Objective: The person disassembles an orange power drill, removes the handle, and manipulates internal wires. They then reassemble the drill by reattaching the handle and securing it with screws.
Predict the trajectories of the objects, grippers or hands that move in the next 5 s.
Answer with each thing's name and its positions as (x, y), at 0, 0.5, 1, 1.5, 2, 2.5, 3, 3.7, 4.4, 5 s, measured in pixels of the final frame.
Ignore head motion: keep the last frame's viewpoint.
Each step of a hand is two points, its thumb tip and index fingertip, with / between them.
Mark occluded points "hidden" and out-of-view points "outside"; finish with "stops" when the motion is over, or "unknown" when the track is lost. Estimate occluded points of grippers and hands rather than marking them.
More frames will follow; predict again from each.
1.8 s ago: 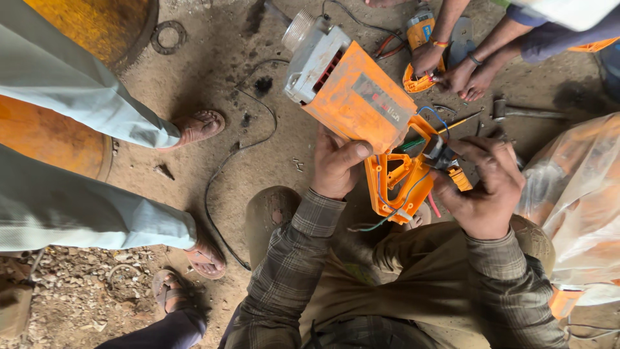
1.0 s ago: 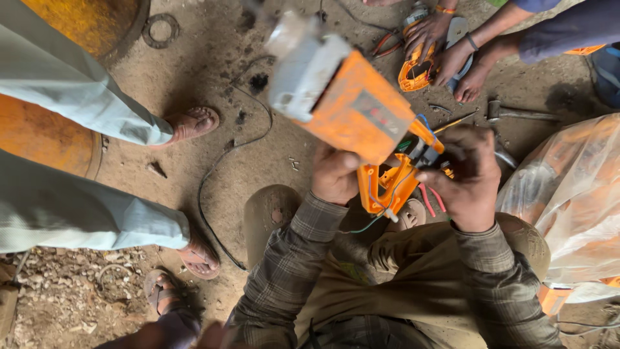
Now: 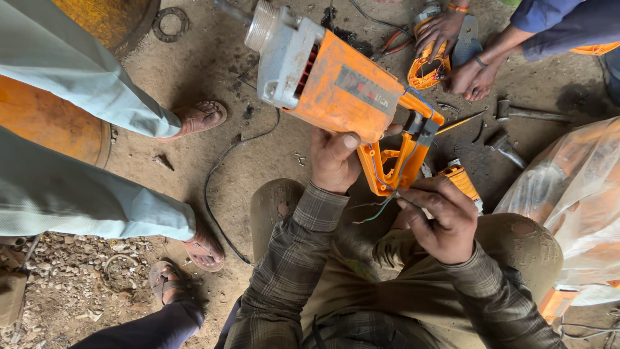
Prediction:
orange power drill: (355, 97) (358, 96) (353, 99) (336, 95) (343, 98) (347, 97) (339, 92) (336, 94) (327, 91) (308, 86)
left hand: (352, 140)/(343, 88) (356, 143)/(344, 91) (349, 143)/(344, 93) (331, 136)/(341, 87) (349, 136)/(333, 90) (350, 139)/(338, 92) (335, 132)/(328, 85) (330, 134)/(335, 90) (305, 174)/(327, 131) (313, 199)/(318, 193)
right hand: (401, 202)/(406, 190) (401, 202)/(406, 194) (403, 198)/(418, 186) (407, 196)/(413, 184) (397, 194)/(410, 175) (394, 188)/(399, 185) (385, 191)/(414, 179) (392, 182)/(414, 157) (389, 198)/(421, 151) (394, 188)/(397, 176)

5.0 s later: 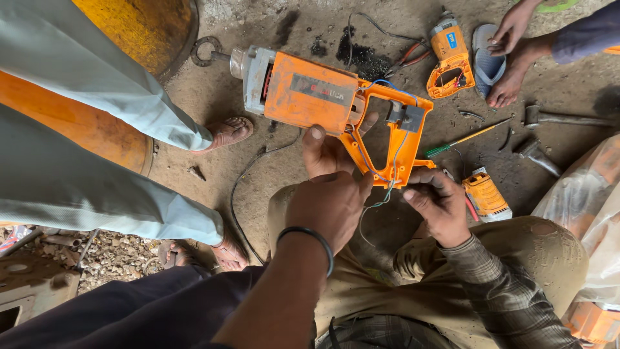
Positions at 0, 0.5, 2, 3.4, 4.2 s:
orange power drill: (324, 99) (321, 102) (345, 109) (343, 109) (322, 119)
left hand: (329, 203)/(333, 198) (367, 165)/(411, 104) (330, 144)/(345, 104) (373, 137)/(380, 84) (307, 157)/(338, 122)
right hand: (409, 193)/(411, 183) (412, 192)/(414, 183) (413, 123)/(406, 107) (419, 146)/(416, 127) (422, 182)/(430, 178)

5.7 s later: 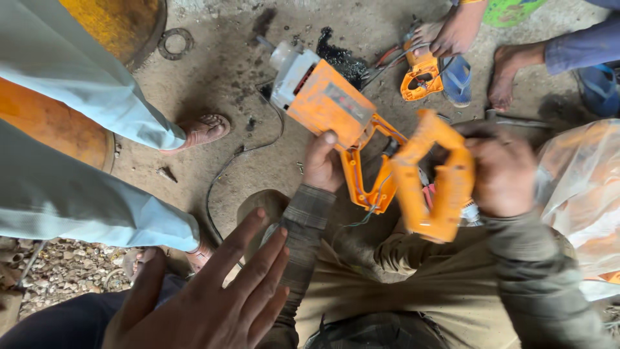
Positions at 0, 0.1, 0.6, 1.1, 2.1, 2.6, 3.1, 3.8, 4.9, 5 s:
orange power drill: (337, 111) (346, 111) (363, 113) (371, 115) (374, 112) (377, 115) (380, 114) (354, 122) (374, 110) (377, 106)
orange plastic handle cover: (433, 176) (411, 176) (408, 169) (409, 168) (407, 168) (403, 175) (403, 172) (404, 167) (415, 163) (414, 161)
left hand: (329, 136)/(332, 110) (339, 138)/(341, 110) (358, 140)/(358, 111) (366, 142)/(367, 115) (372, 136)/(372, 112) (344, 141)/(360, 132) (317, 147)/(336, 131) (374, 147)/(368, 111) (371, 164)/(368, 129) (369, 166)/(361, 119)
right hand: (466, 148)/(470, 141) (453, 147)/(442, 139) (451, 139)/(438, 133) (428, 134)/(432, 139) (431, 133)/(432, 135) (421, 136)/(426, 135) (423, 137)/(426, 128) (422, 180)/(421, 152) (438, 167)/(426, 142) (440, 167)/(422, 140)

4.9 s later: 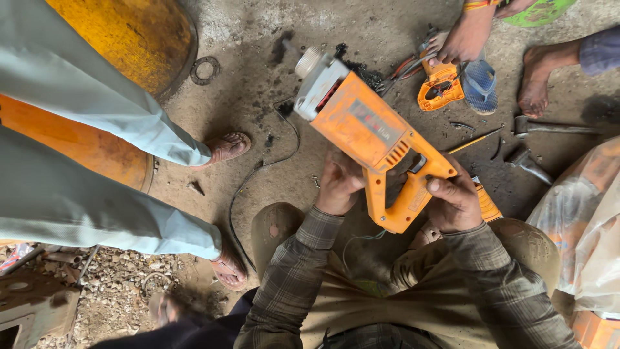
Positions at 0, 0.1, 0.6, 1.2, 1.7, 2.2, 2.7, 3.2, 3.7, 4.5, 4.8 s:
orange power drill: (366, 129) (369, 124) (340, 122) (327, 114) (264, 130) (271, 132) (300, 121) (297, 123) (313, 143) (325, 132) (332, 128)
orange plastic handle cover: (409, 180) (408, 179) (379, 170) (463, 168) (475, 205) (476, 168) (471, 143) (432, 106) (396, 88) (413, 82) (412, 83)
left hand: (361, 182)/(360, 147) (360, 184)/(354, 137) (343, 144)/(334, 118) (320, 138)/(331, 119) (246, 154)/(271, 116) (250, 158)/(277, 123) (281, 146)/(308, 113) (273, 145)/(310, 108) (289, 170)/(328, 127) (299, 158)/(339, 126) (310, 155)/(349, 129)
right hand: (434, 184)/(424, 157) (435, 185)/(420, 156) (370, 193)/(402, 120) (515, 175)/(465, 81) (541, 207)/(467, 113) (555, 169)/(482, 82) (505, 133)/(446, 34) (429, 96)/outside (367, 67)/outside (390, 62)/outside (391, 62)/outside

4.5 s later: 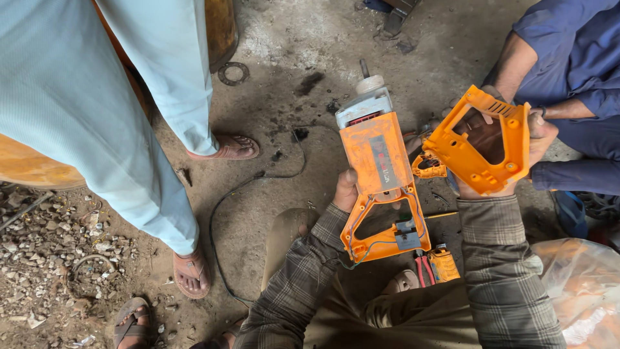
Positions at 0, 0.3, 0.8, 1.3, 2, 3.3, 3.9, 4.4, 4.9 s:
orange power drill: (380, 158) (384, 158) (384, 157) (385, 154) (373, 154) (392, 166) (398, 164) (401, 167) (390, 158)
orange plastic handle cover: (480, 141) (476, 142) (493, 155) (481, 206) (483, 229) (412, 224) (412, 222) (417, 221) (427, 213)
left hand: (351, 172)/(389, 158) (360, 173)/(394, 163) (359, 171)/(393, 158) (370, 171)/(380, 149) (353, 173)/(378, 153) (392, 189)/(387, 158) (403, 190)/(394, 160) (411, 188)/(402, 164) (398, 175)/(394, 158)
right hand: (482, 120)/(537, 78) (480, 121)/(529, 81) (506, 138)/(527, 97) (522, 210)/(486, 149) (511, 241)/(493, 172) (397, 225)/(442, 171) (399, 215)/(445, 168) (404, 207)/(433, 167) (442, 239)/(456, 225)

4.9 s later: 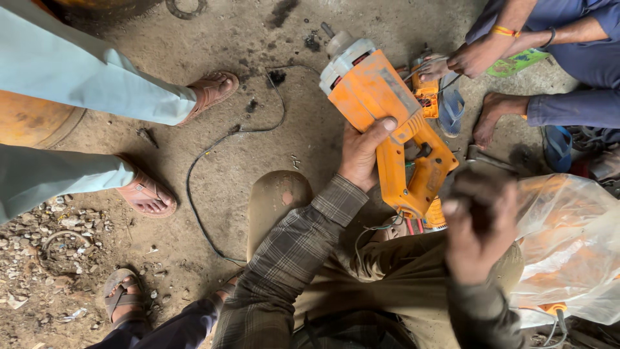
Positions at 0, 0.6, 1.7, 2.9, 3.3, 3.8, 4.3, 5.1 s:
orange power drill: (382, 105) (342, 102) (358, 133) (379, 129) (386, 128) (365, 118) (362, 125) (376, 123)
orange plastic handle cover: (422, 167) (380, 156) (393, 186) (384, 172) (394, 176) (392, 159) (391, 161) (410, 167)
left hand: (390, 126)/(385, 105) (347, 118)/(345, 95) (354, 164)/(370, 95) (368, 139)/(384, 122) (353, 136)/(367, 128) (368, 123)/(363, 114) (375, 126)/(366, 118) (387, 168)/(391, 143)
right hand: (441, 200)/(457, 183) (375, 210)/(404, 190) (393, 212)/(389, 186) (406, 212)/(450, 175) (428, 197)/(450, 180) (392, 190)/(393, 175) (391, 179)/(384, 167) (400, 189)/(398, 169)

